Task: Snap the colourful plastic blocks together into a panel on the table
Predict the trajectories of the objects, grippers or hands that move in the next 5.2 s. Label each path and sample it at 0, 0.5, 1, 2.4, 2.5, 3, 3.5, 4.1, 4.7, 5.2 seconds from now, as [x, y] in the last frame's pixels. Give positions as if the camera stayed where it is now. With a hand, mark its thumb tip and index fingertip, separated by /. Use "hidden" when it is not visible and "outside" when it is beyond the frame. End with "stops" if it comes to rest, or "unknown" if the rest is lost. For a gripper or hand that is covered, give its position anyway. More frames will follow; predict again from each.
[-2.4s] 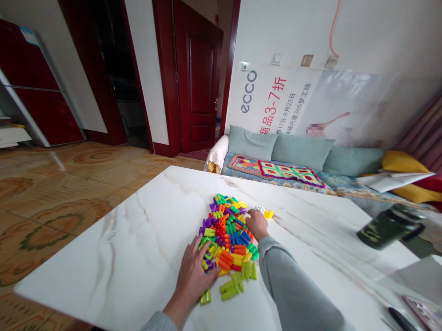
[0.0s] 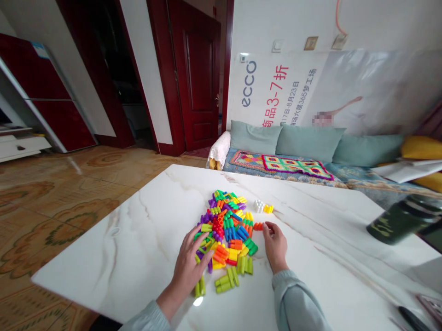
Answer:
yellow plastic block: [233, 255] [233, 252] [238, 233] [266, 219] [265, 221] [271, 219] [269, 213] stops
left hand: [209, 249]/[209, 234] [230, 257]/[238, 250] [234, 228]/[238, 228] [200, 223]/[200, 219] stops
right hand: [265, 224]/[265, 225] [265, 225]/[263, 226] [256, 231]/[257, 221] [267, 225]/[270, 217] [269, 224]/[269, 221] [267, 222]/[276, 216] [268, 216]/[275, 209] stops

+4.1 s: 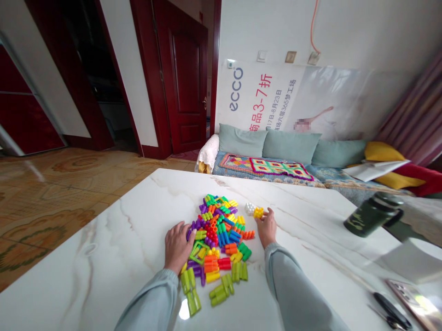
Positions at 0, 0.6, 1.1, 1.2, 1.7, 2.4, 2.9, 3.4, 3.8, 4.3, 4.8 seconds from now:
yellow plastic block: hidden hidden hidden hidden hidden hidden hidden [235, 213] [265, 228] [267, 228] [261, 219]
yellow plastic block: [213, 276] [213, 276] [213, 276] [213, 276] [213, 276] [214, 271] [220, 269] stops
right hand: [258, 218]/[266, 208] [260, 218]/[266, 208] [261, 217]/[265, 208] [261, 218]/[267, 208] [225, 270]/[220, 256] [213, 274]/[213, 248] [237, 220]/[230, 216] [237, 215]/[233, 210] [267, 223]/[268, 224] [269, 234]/[273, 228] [261, 222]/[264, 218]

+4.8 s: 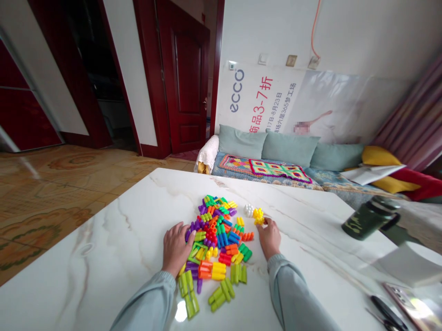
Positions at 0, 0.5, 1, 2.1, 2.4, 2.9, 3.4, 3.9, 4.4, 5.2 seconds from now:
yellow plastic block: [218, 271] [218, 271] [218, 271] [266, 238] [266, 237] [264, 229] [261, 221] stops
yellow plastic block: hidden hidden hidden [212, 252] [212, 252] [212, 252] [212, 252] [212, 252] [212, 253] [273, 242]
right hand: [260, 224]/[263, 220] [260, 221]/[263, 216] [260, 224]/[262, 220] [270, 241]/[260, 231] [279, 239]/[269, 226] [262, 230]/[266, 225] [263, 224]/[266, 217] [268, 226]/[272, 220] [217, 255]/[212, 253] [263, 245]/[271, 235]

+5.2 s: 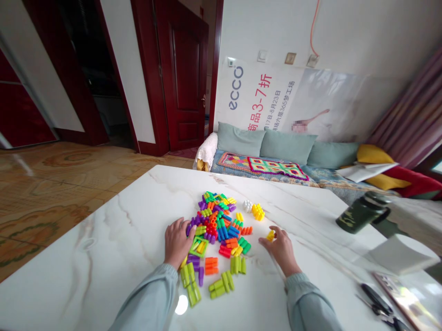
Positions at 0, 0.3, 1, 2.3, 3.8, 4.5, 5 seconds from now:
orange plastic block: [246, 231] [246, 231] [246, 231] [246, 231] [243, 234] [239, 241] [235, 246]
yellow plastic block: [271, 235] [269, 233] [262, 220] stops
left hand: [193, 227]/[191, 223] [193, 227]/[190, 223] [192, 227]/[190, 222] [183, 224]/[187, 220] [211, 217]/[216, 217] [241, 230]/[243, 230] [219, 236]/[221, 234]
right hand: [262, 238]/[269, 229] [266, 237]/[269, 228] [260, 222]/[267, 217] [256, 235]/[255, 237] [243, 237]/[240, 232] [247, 238]/[243, 238] [243, 242]/[241, 240]

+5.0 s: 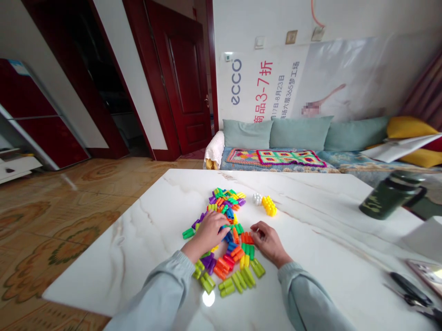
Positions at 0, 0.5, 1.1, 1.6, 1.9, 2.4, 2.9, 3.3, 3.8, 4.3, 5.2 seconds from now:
orange plastic block: [247, 238] [246, 240] [252, 232] [255, 228] [257, 226] [261, 218] [257, 215] [255, 214] [259, 223] [251, 229] [257, 217]
left hand: [228, 229]/[230, 227] [217, 251]/[217, 231] [215, 248]/[217, 232] [215, 256]/[225, 243] [214, 250]/[221, 248] [216, 250]/[220, 250] stops
right hand: [253, 234]/[251, 233] [241, 229]/[243, 227] [253, 232]/[256, 232] [225, 256]/[224, 256] [262, 230]/[259, 228] [267, 222]/[268, 216] [255, 217]/[257, 213] [258, 217]/[258, 219] [258, 225]/[264, 230] [256, 227]/[253, 221] [254, 219]/[257, 212]

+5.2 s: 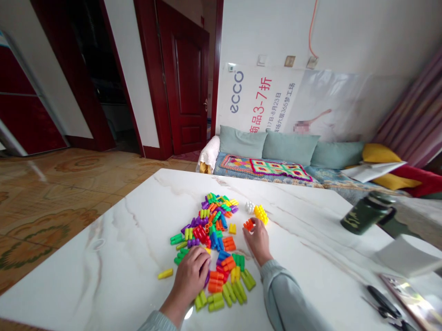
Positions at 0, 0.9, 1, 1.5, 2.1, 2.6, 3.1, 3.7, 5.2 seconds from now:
orange plastic block: [249, 225] [251, 218] [251, 217] [251, 213] stops
orange plastic block: [229, 244] [229, 244] [229, 244] [229, 244] [229, 244] [229, 244] [229, 244] [229, 239] [251, 225]
left hand: [208, 258]/[211, 261] [208, 259]/[211, 261] [208, 259]/[211, 261] [208, 259]/[211, 261] [208, 258]/[211, 261] [206, 261]/[211, 261] [207, 276]/[220, 262] [206, 262]/[215, 252] [206, 261]/[214, 251]
right hand: [247, 228]/[250, 221] [244, 228]/[244, 222] [243, 227]/[244, 221] [243, 223]/[244, 217] [243, 223]/[244, 217] [245, 286]/[248, 265] [234, 282]/[235, 268] [238, 244]/[224, 238] [252, 230]/[250, 230]

